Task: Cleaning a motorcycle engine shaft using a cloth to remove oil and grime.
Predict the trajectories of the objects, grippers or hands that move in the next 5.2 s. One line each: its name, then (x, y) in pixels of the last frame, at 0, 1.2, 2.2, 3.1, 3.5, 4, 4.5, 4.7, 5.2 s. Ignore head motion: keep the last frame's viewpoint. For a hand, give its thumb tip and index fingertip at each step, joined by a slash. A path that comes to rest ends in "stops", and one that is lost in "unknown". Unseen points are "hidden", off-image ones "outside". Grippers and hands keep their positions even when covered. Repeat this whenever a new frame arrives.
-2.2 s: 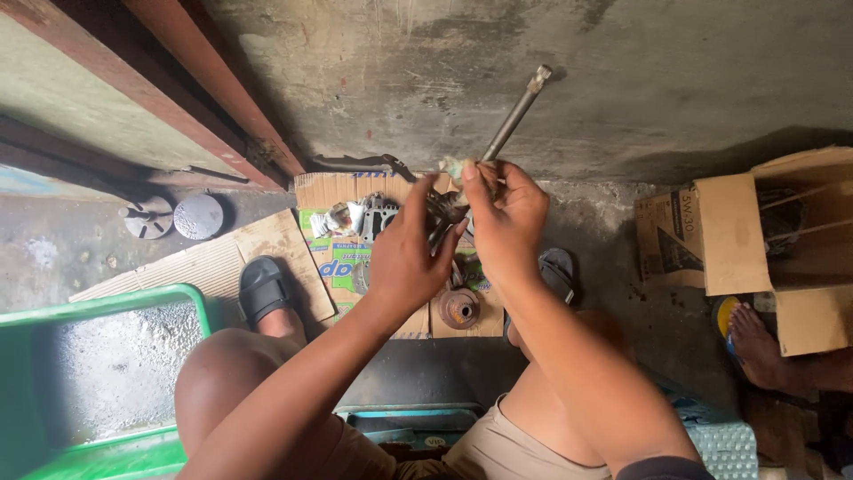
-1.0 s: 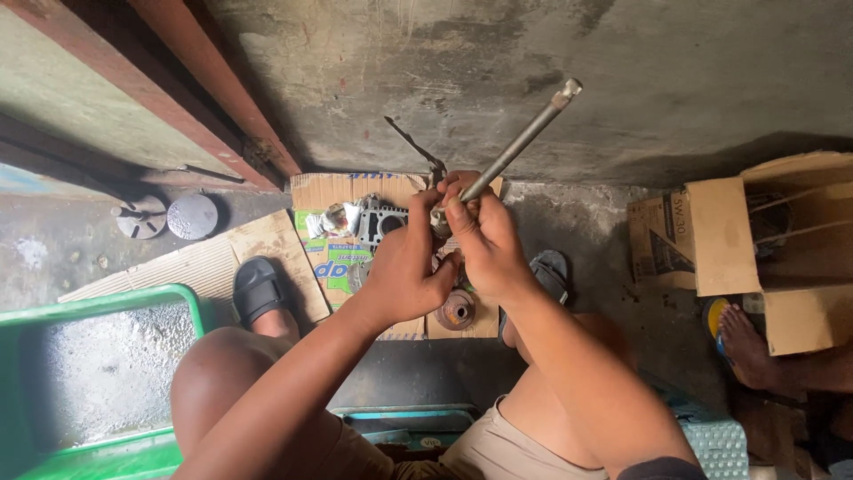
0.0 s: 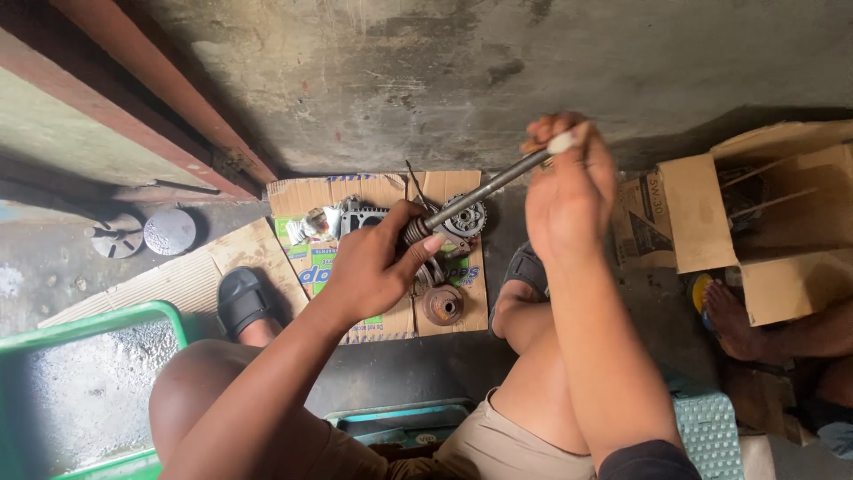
metal engine shaft with spring and lever: (467, 201) (444, 188) (449, 203) (447, 199) (444, 199) (435, 202) stops
small stained cloth: (561, 143) hidden (523, 146) (528, 149) (524, 149) (520, 157) (515, 153) stops
left hand: (436, 239)/(425, 223) (398, 243)/(382, 214) (420, 253)/(414, 236) (413, 250)/(403, 234) (410, 253)/(400, 233) (402, 254)/(392, 230) stops
right hand: (587, 128)/(560, 133) (398, 224)/(397, 213) (509, 155)/(519, 122) (512, 149)/(527, 129) (505, 149)/(518, 128) (498, 151)/(514, 141) (499, 147)/(510, 138) (492, 144)/(503, 127) (493, 140)/(503, 126)

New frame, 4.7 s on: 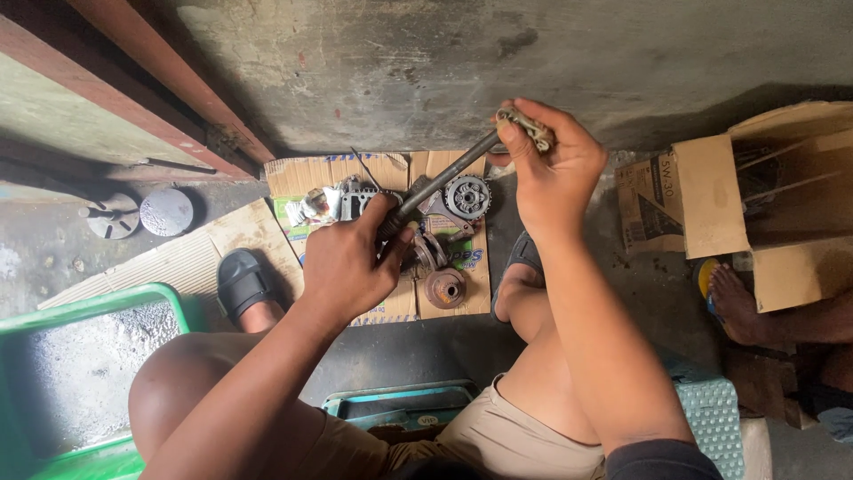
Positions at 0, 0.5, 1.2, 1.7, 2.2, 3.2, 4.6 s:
metal engine shaft with spring and lever: (437, 183) (437, 181) (443, 184) (429, 164) (434, 184) (422, 161) (413, 153)
small stained cloth: (526, 128) (525, 125) (533, 133) (477, 104) (456, 133) (417, 185) (402, 193)
right hand: (503, 121)/(515, 103) (504, 117)/(515, 102) (516, 121)/(525, 119) (464, 133)/(469, 121) (453, 157)/(431, 120) (408, 197)/(404, 139) (399, 212)/(398, 179)

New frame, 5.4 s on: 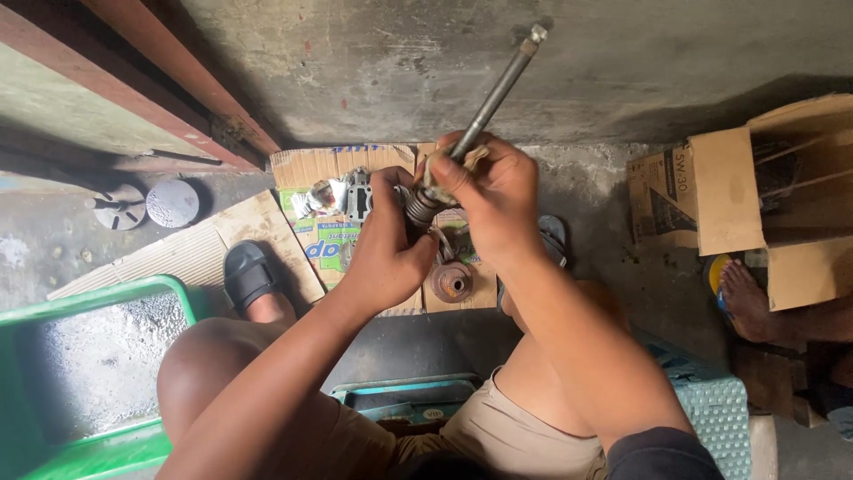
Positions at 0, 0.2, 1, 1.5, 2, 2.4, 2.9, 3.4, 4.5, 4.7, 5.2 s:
metal engine shaft with spring and lever: (462, 147) (464, 167) (446, 207) (399, 243) (346, 245) (278, 222) (317, 230) (381, 198) (368, 152) (376, 163) (368, 164)
small stained cloth: (448, 173) (505, 125) (531, 137) (452, 181) (377, 166) (307, 169) (321, 188) (453, 118) (405, 157) (412, 152) (381, 161)
left hand: (425, 240)/(412, 191) (420, 248)/(414, 202) (427, 258)/(421, 241) (392, 273)/(397, 269) (331, 271)/(336, 303) (273, 238)/(288, 274) (292, 239)/(330, 277) (377, 224)/(365, 242) (374, 157)/(355, 164) (386, 169)/(369, 177) (336, 159)/(371, 224)
right hand: (432, 161)/(439, 144) (498, 108)/(500, 102) (534, 113)/(527, 100) (442, 158)/(440, 136) (375, 126)/(361, 115) (305, 165)/(289, 146) (335, 186)/(312, 178) (459, 112)/(460, 100) (396, 150)/(420, 128) (419, 124)/(444, 100) (365, 174)/(361, 146)

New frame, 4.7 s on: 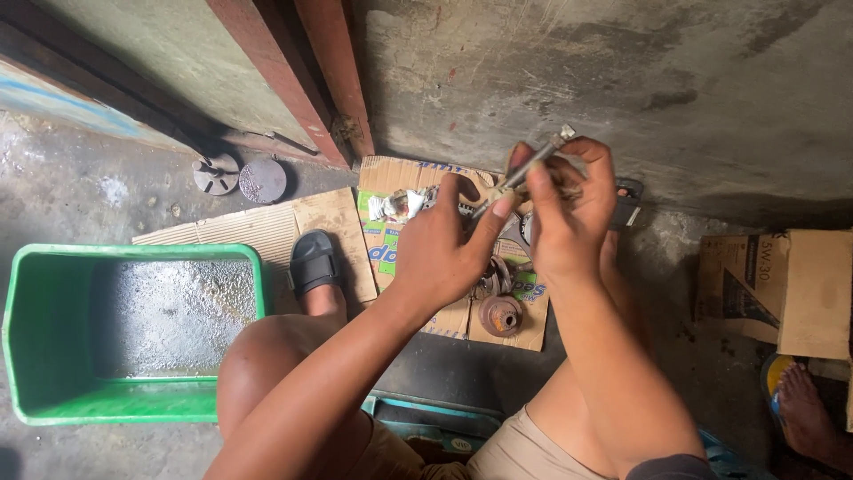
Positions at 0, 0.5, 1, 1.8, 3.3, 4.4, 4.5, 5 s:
metal engine shaft with spring and lever: (493, 196) (483, 194) (499, 198) (517, 224) (492, 212) stops
small stained cloth: (522, 191) (501, 196) (512, 190) (595, 178) (571, 174) stops
left hand: (509, 205)/(477, 205) (458, 185)/(467, 250) (494, 188)/(487, 247) (505, 221)/(478, 275) (480, 217)/(471, 259) stops
right hand: (540, 166)/(567, 148) (484, 204)/(485, 177) (498, 196)/(469, 188) (595, 180)/(567, 166) (548, 165)/(556, 156) (551, 168)/(556, 163) (548, 170)/(556, 170) (557, 167)/(561, 158)

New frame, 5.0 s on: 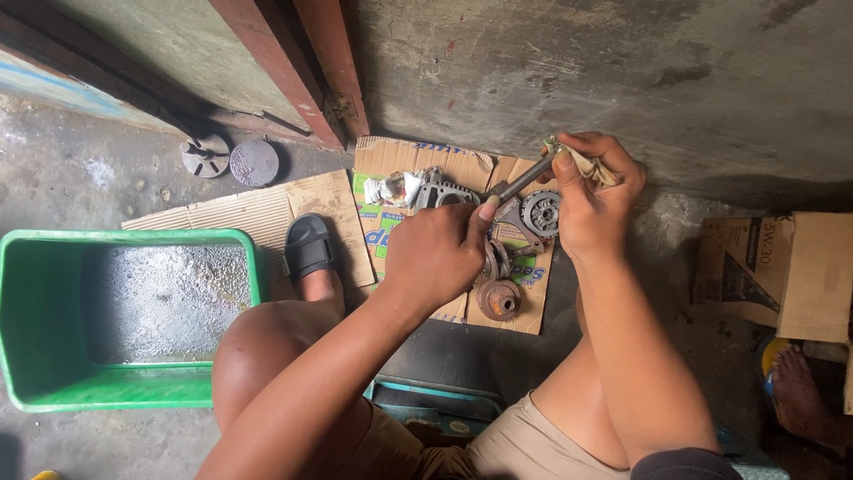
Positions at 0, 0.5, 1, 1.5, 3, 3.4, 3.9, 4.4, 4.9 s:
metal engine shaft with spring and lever: (498, 200) (493, 197) (490, 192) (489, 201) (469, 187) (461, 179) (476, 185) (494, 193) (469, 173)
small stained cloth: (580, 160) (573, 160) (579, 150) (566, 165) (531, 138) (463, 170) (511, 170) (500, 204) (478, 188)
left hand: (487, 204)/(474, 247) (480, 204)/(473, 242) (478, 199)/(465, 237) (473, 205)/(463, 248) (458, 190)/(444, 227) (439, 185)/(438, 228) (462, 190)/(446, 230) (492, 207)/(478, 215) (459, 176)/(463, 235)
right hand: (568, 148)/(573, 139) (559, 146)/(558, 132) (568, 139)/(564, 130) (540, 160)/(546, 151) (529, 149)/(520, 122) (466, 194)/(453, 166) (526, 224)/(506, 150) (531, 262)/(495, 186) (525, 258)/(535, 184)

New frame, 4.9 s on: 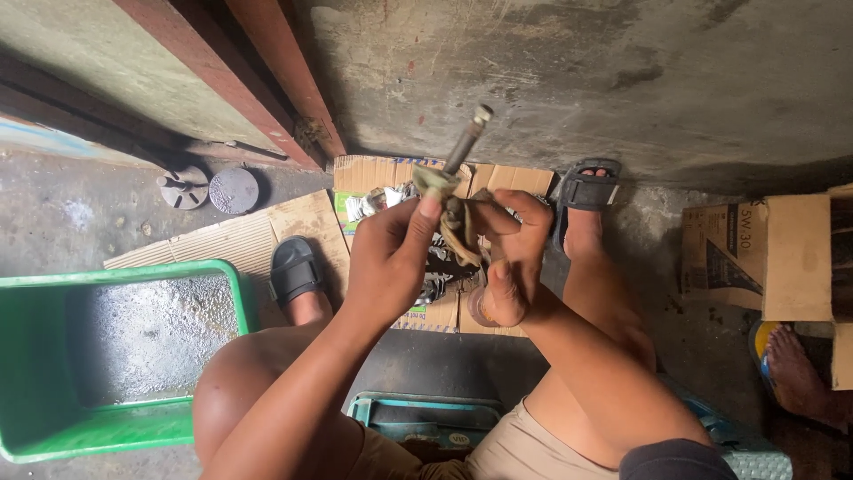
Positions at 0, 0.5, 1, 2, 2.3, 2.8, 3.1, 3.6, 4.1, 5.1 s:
metal engine shaft with spring and lever: (436, 189) (466, 213) (471, 211) (481, 227) (482, 214) (462, 194) (439, 198) (439, 193) (444, 187) (477, 215)
small stained cloth: (445, 204) (519, 168) (524, 171) (542, 176) (545, 155) (505, 159) (453, 182) (432, 188) (440, 191) (504, 156)
left hand: (425, 194)/(436, 251) (444, 206)/(443, 269) (454, 209)/(446, 269) (467, 226)/(448, 285) (477, 216)/(452, 266) (454, 196)/(453, 251) (429, 194)/(440, 245) (417, 193)/(431, 258) (426, 195)/(441, 257) (462, 212)/(452, 274)
right hand: (496, 269)/(502, 195) (502, 199)/(528, 183) (513, 193)/(482, 170) (556, 168)/(511, 179) (553, 151)/(518, 175) (498, 177)/(508, 128) (477, 198)/(472, 139) (446, 205)/(426, 180) (453, 203)/(444, 185) (549, 149)/(531, 138)

